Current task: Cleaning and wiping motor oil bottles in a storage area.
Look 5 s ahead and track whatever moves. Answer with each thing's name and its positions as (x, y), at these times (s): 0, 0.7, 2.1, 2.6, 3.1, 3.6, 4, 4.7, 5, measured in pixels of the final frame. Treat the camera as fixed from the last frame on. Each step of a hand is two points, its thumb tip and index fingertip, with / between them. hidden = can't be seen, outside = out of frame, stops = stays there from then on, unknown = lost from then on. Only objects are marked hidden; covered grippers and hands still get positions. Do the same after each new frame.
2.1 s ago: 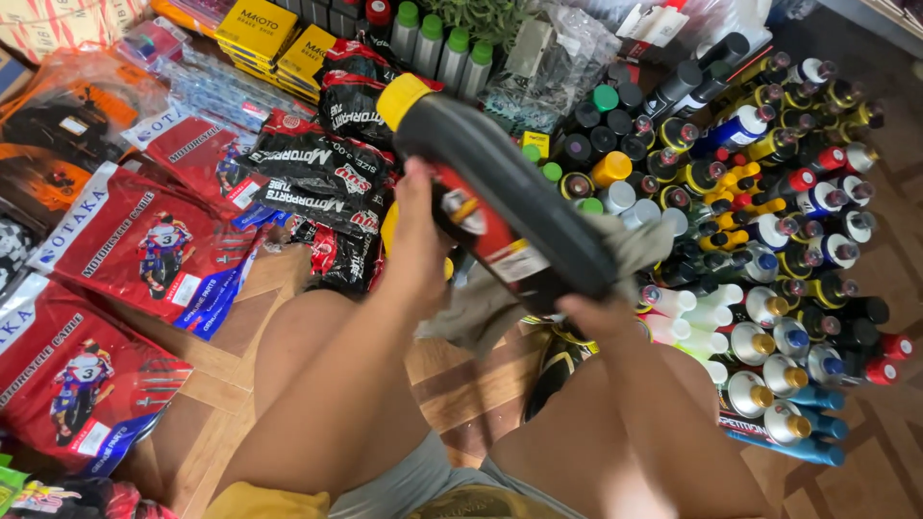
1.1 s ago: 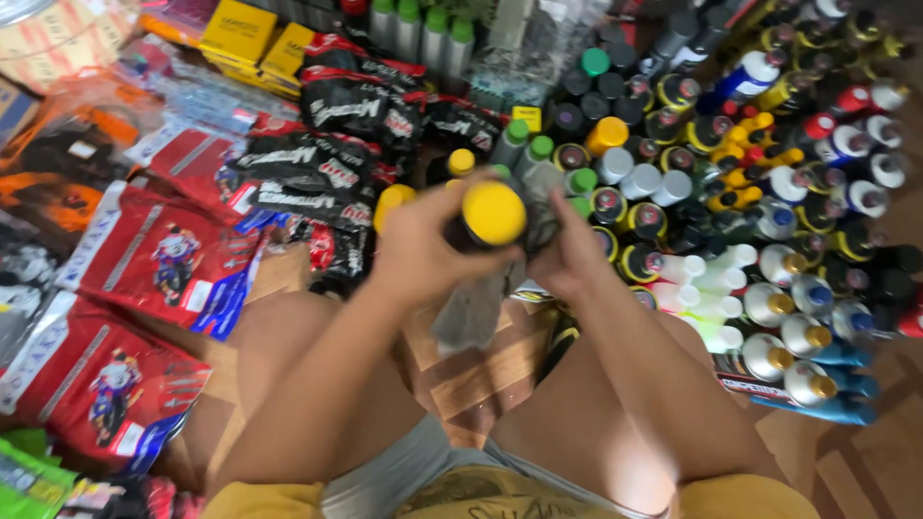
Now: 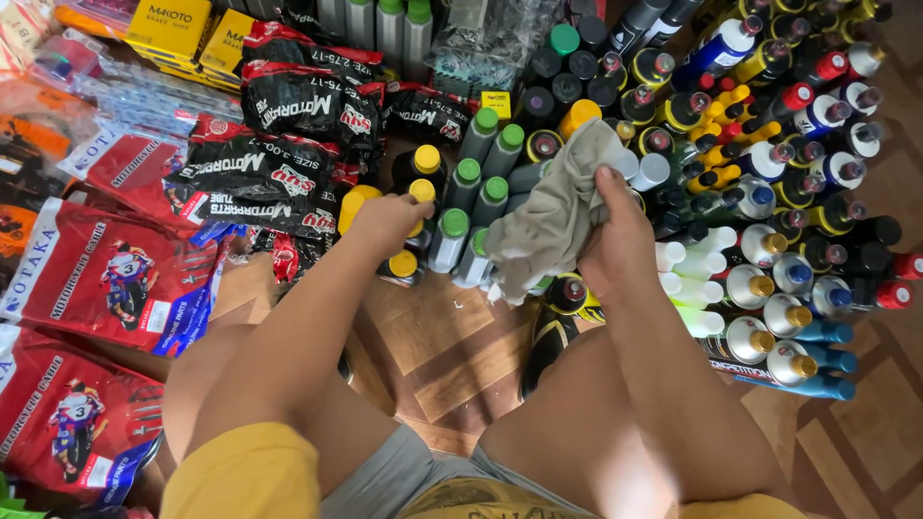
black oil bottle with yellow cap: (414, 196) (414, 196) (414, 185) (466, 254) (433, 216) (425, 197) (362, 178) (446, 199) (410, 198)
grey cloth rag: (551, 213) (554, 216) (525, 190) (555, 213) (525, 236) (562, 237) (583, 237) (384, 205) (363, 235)
left hand: (402, 237)/(427, 215) (408, 231)/(425, 222) (440, 179)/(394, 140) (428, 223)/(424, 184) (368, 171)/(392, 157) (309, 151)/(370, 139) (307, 141)/(312, 122) (382, 156)/(413, 139) (390, 154)/(404, 139)
right hand: (606, 171)/(590, 155) (606, 177)/(590, 162) (514, 244)/(555, 162) (478, 274)/(513, 192) (519, 303)/(590, 173) (490, 287)/(485, 242) (593, 250)/(604, 209) (434, 257)/(441, 165) (381, 272)/(355, 221)

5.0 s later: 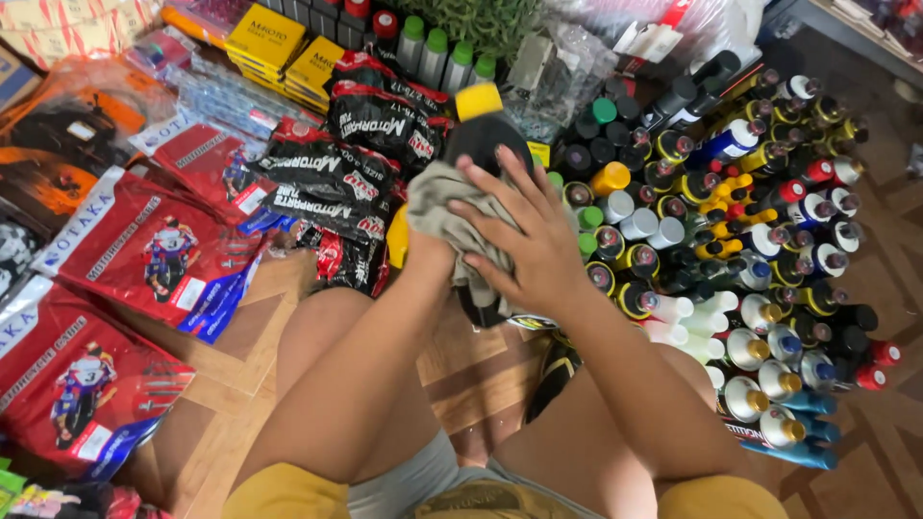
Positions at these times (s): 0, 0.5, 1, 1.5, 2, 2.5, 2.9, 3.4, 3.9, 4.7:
black oil bottle with yellow cap: (487, 202) (548, 249) (496, 176) (447, 183) (543, 304) (473, 193) (499, 207) (517, 258) (541, 334) (470, 208)
grey cloth rag: (459, 219) (616, 206) (556, 281) (539, 237) (604, 189) (531, 256) (566, 334) (569, 231) (603, 244) (533, 260)
left hand: (462, 170)/(473, 160) (521, 196)/(515, 192) (412, 140)/(445, 133) (357, 152)/(427, 122) (527, 244)/(563, 263) (419, 160)/(464, 154) (396, 156)/(486, 128) (486, 223)/(516, 210) (553, 297)/(575, 289) (370, 170)/(429, 152)
right hand: (466, 253)/(456, 205) (617, 187)/(589, 172) (550, 256)/(570, 200) (529, 270)/(520, 234) (588, 221)/(581, 196) (481, 312)/(525, 222) (587, 281)/(552, 229) (526, 281)/(555, 224) (580, 268)/(590, 259) (491, 305)/(523, 255)

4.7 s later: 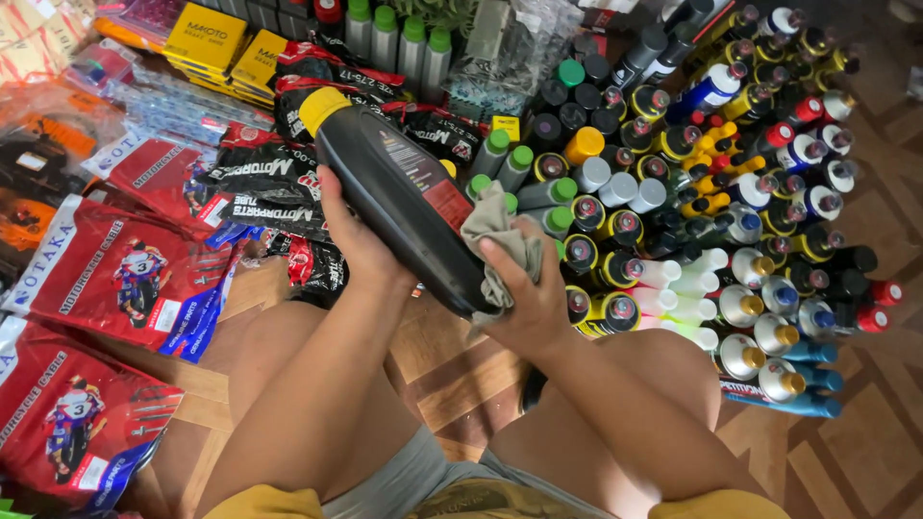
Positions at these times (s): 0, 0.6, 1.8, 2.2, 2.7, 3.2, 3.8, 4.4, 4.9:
black oil bottle with yellow cap: (407, 205) (521, 184) (440, 221) (428, 215) stops
black oil bottle with yellow cap: (439, 186) (439, 186) (439, 186) (437, 189) (438, 188) (460, 119) (517, 227) (508, 246) (503, 247)
grey cloth rag: (502, 245) (566, 290) (577, 215) (583, 209) (587, 204) (583, 187) (553, 298) (524, 186) (511, 202)
left hand: (317, 171)/(381, 143) (453, 166)/(429, 108) (436, 229)/(448, 230) (456, 203)/(448, 177) (445, 193)/(433, 167) (469, 106)/(443, 80) (448, 224)/(465, 174) (462, 231)/(487, 230) (466, 249)/(482, 255)
right hand: (465, 296)/(487, 242) (618, 198)/(592, 178) (588, 181)/(578, 166) (597, 179)/(586, 165) (604, 172)/(594, 158) (639, 152)/(618, 141) (522, 273)/(543, 190) (500, 229)/(499, 181) (487, 261)/(481, 227)

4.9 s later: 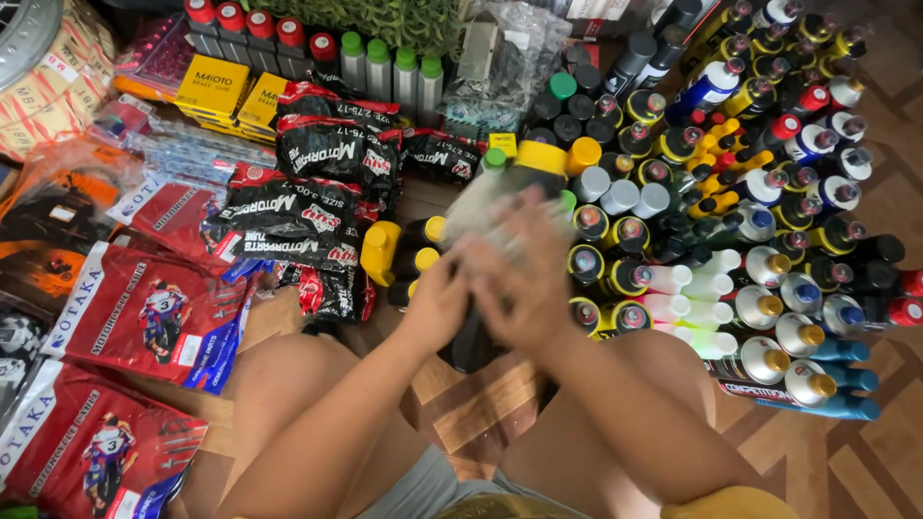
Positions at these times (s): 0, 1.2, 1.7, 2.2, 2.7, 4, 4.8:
black oil bottle with yellow cap: (498, 259) (459, 194) (408, 183) (499, 244) (404, 194) (471, 253) (501, 249)
grey cloth rag: (498, 216) (532, 364) (490, 319) (562, 182) (489, 305) (528, 255) (568, 317)
left hand: (465, 264)/(482, 268) (331, 209)/(426, 187) (404, 198)/(368, 165) (483, 242)/(455, 196) (359, 180)/(352, 168) (485, 274)/(436, 196) (435, 228)/(460, 124)
right hand: (480, 275)/(470, 242) (540, 269)/(500, 226) (543, 246)/(505, 220) (524, 238)/(543, 189) (459, 294)/(485, 216) (536, 261)/(520, 213) (556, 334)/(528, 254)

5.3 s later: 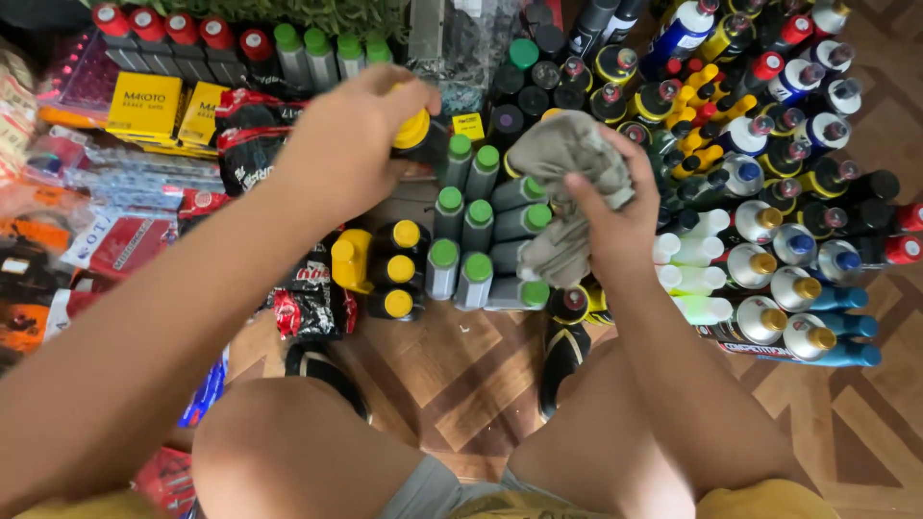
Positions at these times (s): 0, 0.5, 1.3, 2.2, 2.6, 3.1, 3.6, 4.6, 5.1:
black oil bottle with yellow cap: (418, 148) (415, 184) (401, 204) stops
silver oil bottle with green cap: (441, 270) (441, 270) (448, 268) (452, 305) (474, 262) (328, 274) (391, 319) (334, 272) (453, 313)
grey cloth rag: (565, 187) (555, 196) (552, 211) (532, 233) (502, 354) (482, 258) (398, 310) (444, 295) (541, 241)
left hand: (404, 171)/(432, 108) (407, 190)/(424, 172) (437, 290)/(452, 247) (428, 291)/(436, 271) (446, 239)/(399, 84) (225, 265)/(309, 192) (364, 243)/(458, 234) (317, 240)/(399, 210) (435, 273)/(486, 266)
right hand: (559, 185)/(593, 132) (556, 177)/(573, 134) (564, 177)/(572, 142) (530, 188)/(540, 156) (544, 215)/(468, 209) (477, 279)/(486, 223) (419, 355)/(385, 323) (437, 382)/(443, 291) (526, 236)/(535, 185)

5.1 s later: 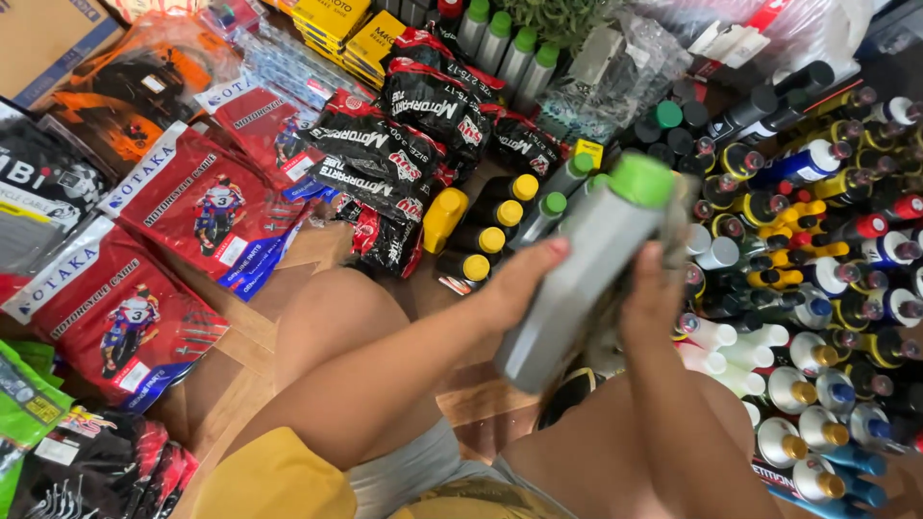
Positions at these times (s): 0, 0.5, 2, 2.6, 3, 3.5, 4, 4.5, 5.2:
silver oil bottle with green cap: (584, 277) (551, 173) (584, 374) (510, 200) (543, 241) (526, 191) (520, 188) (584, 275) (516, 191)
grey cloth rag: (656, 259) (604, 284) (627, 285) (580, 278) (581, 264) (580, 303) (556, 356) (659, 212) (575, 259)
left hand: (558, 245)/(590, 263) (462, 152)/(505, 150) (570, 335)/(601, 300) (463, 157)/(514, 157) (514, 209)/(537, 212) (479, 162)/(511, 157) (433, 182)/(514, 149) (570, 260)/(566, 212) (464, 193)/(464, 145)
right hand: (654, 246)/(666, 213) (600, 269)/(594, 221) (704, 290)/(655, 244) (567, 320)/(603, 277) (564, 324)/(569, 265) (545, 323)/(589, 240) (606, 282)/(578, 264) (626, 278)/(656, 219) (510, 326)/(580, 259)

